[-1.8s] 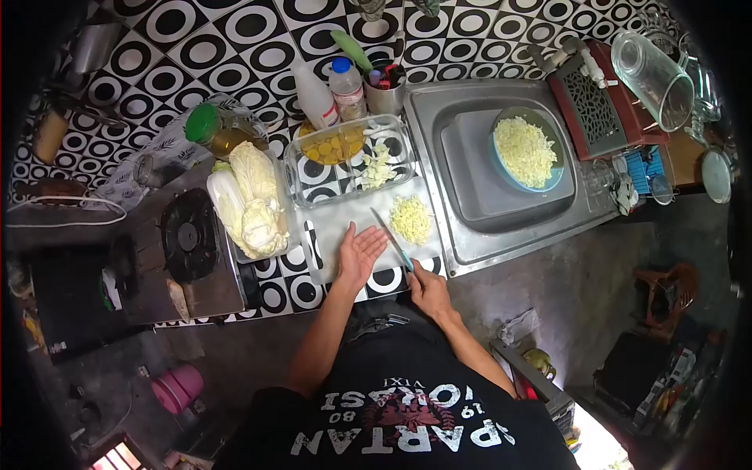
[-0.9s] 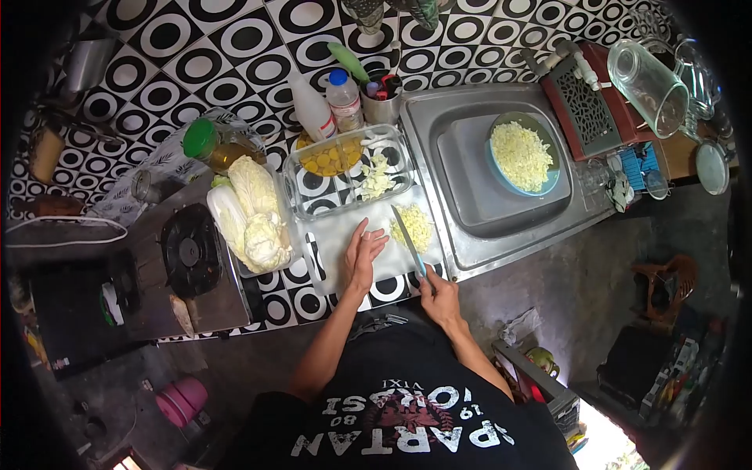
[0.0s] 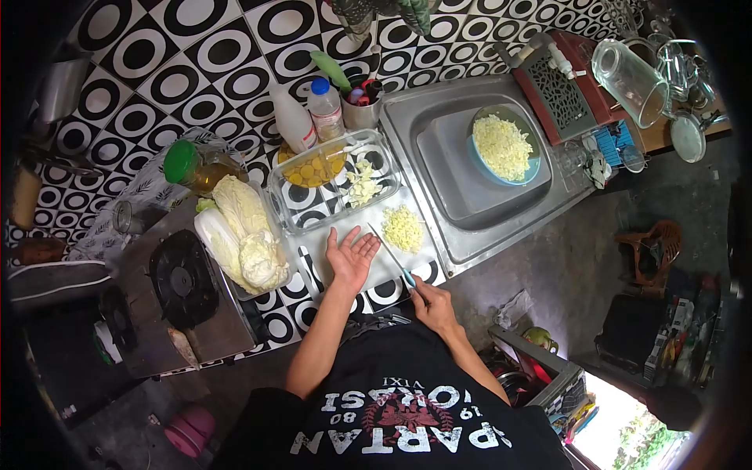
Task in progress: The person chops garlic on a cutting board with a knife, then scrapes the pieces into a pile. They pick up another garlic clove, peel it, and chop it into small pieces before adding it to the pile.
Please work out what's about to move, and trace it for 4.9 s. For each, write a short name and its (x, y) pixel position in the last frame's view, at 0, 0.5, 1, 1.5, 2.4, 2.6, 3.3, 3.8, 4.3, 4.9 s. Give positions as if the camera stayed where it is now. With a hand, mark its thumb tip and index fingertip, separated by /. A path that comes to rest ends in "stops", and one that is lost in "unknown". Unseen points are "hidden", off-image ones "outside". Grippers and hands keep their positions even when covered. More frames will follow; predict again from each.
kitchen knife with light blue handle: (395, 260) (402, 263) (406, 257) (408, 257) (434, 258) (431, 252) (435, 238) stops
white garlic clove: hidden hidden hidden hidden hidden hidden hidden hidden (332, 187) (365, 246)
left hand: (332, 228)/(360, 229) (332, 227)/(360, 229) (336, 228)/(354, 225) (421, 292)/(423, 267) (353, 231)/(390, 240) (368, 214)/(366, 207) (355, 180)/(348, 179) (350, 177)/(348, 168) (340, 189)/(333, 183) (370, 240)/(362, 237)
right hand: (414, 290)/(413, 275) (418, 295)/(418, 279) (422, 290)/(423, 273) (425, 289)/(447, 256) (440, 279)/(442, 272) (440, 278)/(441, 270) (450, 259)/(450, 253) (448, 247)/(445, 242) (451, 255)/(448, 248) (447, 258)/(447, 249)

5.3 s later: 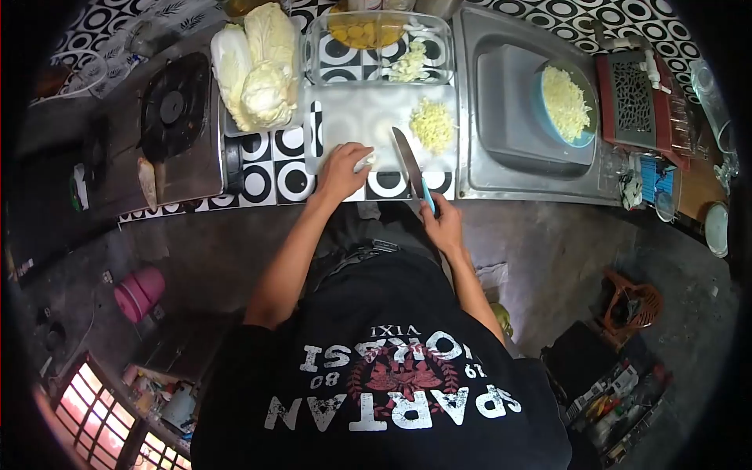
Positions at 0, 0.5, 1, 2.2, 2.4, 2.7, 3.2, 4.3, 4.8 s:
kitchen knife with light blue handle: (415, 173) (427, 190) (440, 190) (394, 176) (393, 174) (388, 157) (388, 165) (382, 157) (378, 150)
white garlic clove: (365, 161) (371, 160) (374, 156) (379, 156) (380, 153) (379, 157) (380, 160) stops
left hand: (368, 167)/(370, 151) (369, 162)/(372, 159) (374, 162)/(374, 157) (378, 153)/(380, 151) (378, 152)/(379, 151) (374, 151)/(376, 151) stops
right hand: (425, 203)/(428, 199) (423, 222)/(426, 218) (436, 226)/(440, 222) (400, 215)/(406, 196) (397, 221)/(405, 196) (396, 199)/(401, 171) (395, 210)/(400, 185) (386, 205)/(395, 178) (383, 198)/(392, 167)

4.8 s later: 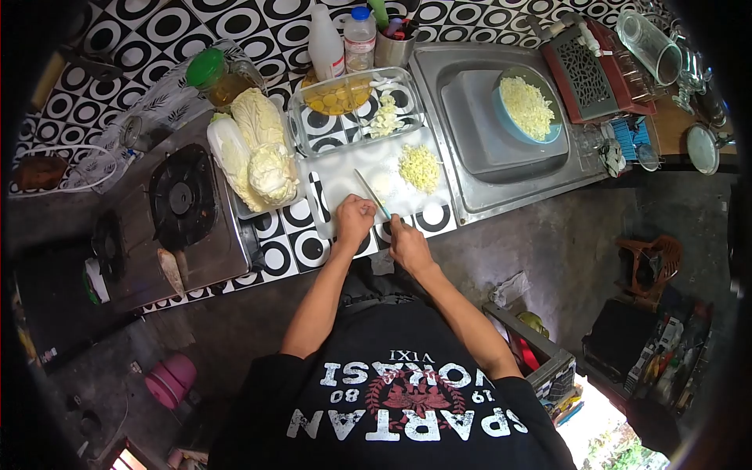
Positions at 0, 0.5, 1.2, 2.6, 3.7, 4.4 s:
kitchen knife with light blue handle: (378, 203) (372, 197) (396, 200) (390, 208) (393, 198) (406, 196)
white garlic clove: (378, 215) (377, 216) (376, 203) (384, 213) (383, 200) hidden
left hand: (374, 209)/(373, 205) (371, 208)/(370, 204) (379, 210)/(369, 197) (379, 205)/(378, 202) (373, 198)/(371, 189) (338, 237)/(338, 225)
right hand: (394, 245)/(394, 215) (388, 237)/(389, 209) (407, 232)/(408, 216) (414, 241)/(407, 218) (413, 226)/(408, 206) (414, 224)/(418, 209)

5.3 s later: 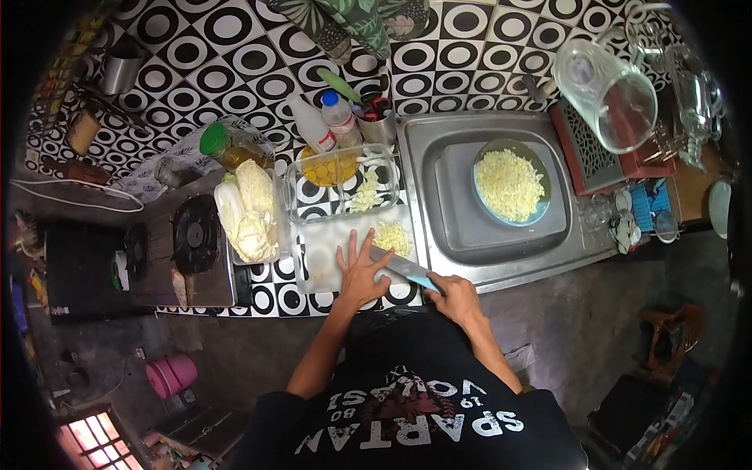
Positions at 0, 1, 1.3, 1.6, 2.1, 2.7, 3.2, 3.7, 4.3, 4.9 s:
kitchen knife with light blue handle: (405, 270) (425, 264) (423, 265) (433, 272) (412, 272) (422, 255) (433, 247) (438, 244) (442, 253) (382, 275)
left hand: (384, 280)/(394, 254) (387, 271)/(393, 240) (399, 282)/(413, 255) (379, 265)/(383, 236) (354, 257)/(375, 241) (369, 237)/(361, 229) (365, 196)/(362, 190) (364, 197)/(360, 191) (322, 203)/(321, 202) (308, 190)/(307, 191)
right hand: (430, 291)/(430, 275) (441, 270)/(433, 278) (438, 269)/(431, 277) (452, 278)/(444, 284) (431, 289)/(425, 279) (440, 273)/(438, 267) (448, 269)/(447, 263) (450, 267)/(451, 262) (449, 279)/(453, 273) (389, 303)/(395, 296)

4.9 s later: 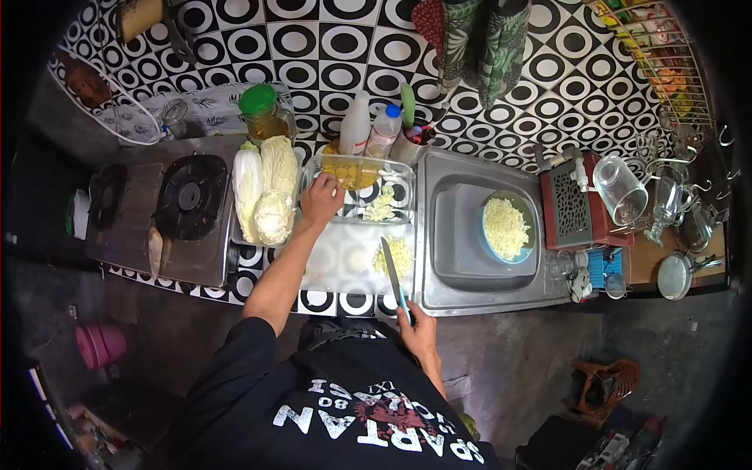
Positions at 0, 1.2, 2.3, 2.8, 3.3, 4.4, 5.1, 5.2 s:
kitchen knife with light blue handle: (396, 283) (376, 287) (362, 277) (364, 279) (362, 278) (356, 268) stops
left hand: (338, 187)/(336, 187) (353, 271)/(352, 262) (356, 273)/(356, 270) (355, 274)/(355, 270) (354, 275)/(355, 271) stops
right hand: (401, 309)/(403, 304) (383, 310)/(384, 305) (373, 309)/(376, 291) (370, 309)/(374, 291) (368, 308)/(371, 293) (366, 298)/(369, 282) stops

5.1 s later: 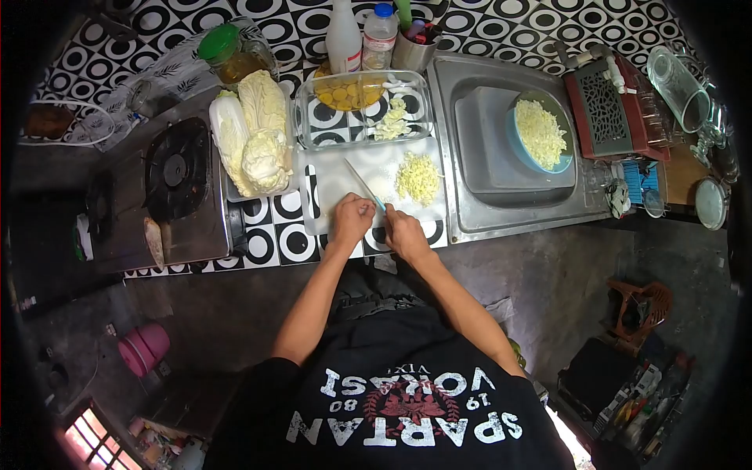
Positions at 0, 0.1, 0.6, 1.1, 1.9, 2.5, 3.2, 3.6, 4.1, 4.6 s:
kitchen knife with light blue handle: (371, 194) (373, 198) (369, 194) (365, 196) (411, 194) (444, 199) (435, 192) (428, 190) (426, 191) (419, 200)
white garlic clove: (375, 209) (375, 210) (373, 212) (371, 211) (357, 176) (387, 128) (354, 113) (346, 117) (346, 131) (346, 131)
left hand: (370, 208)/(371, 203) (371, 209)/(372, 204) (370, 211)/(370, 207) (368, 210)/(369, 206) (354, 176)/(354, 170) (383, 133)/(382, 131) (349, 114)/(348, 118) (344, 128)/(336, 124) (339, 104)/(334, 99) (375, 164)/(374, 159)
right hand: (389, 229)/(389, 207) (390, 233)/(389, 213) (387, 228)/(386, 208) (385, 231)/(385, 211) (423, 225)/(425, 212) (450, 226)/(451, 213) (444, 221)/(444, 208) (438, 218)/(437, 204) (437, 216)/(439, 204) (429, 226)/(429, 216)

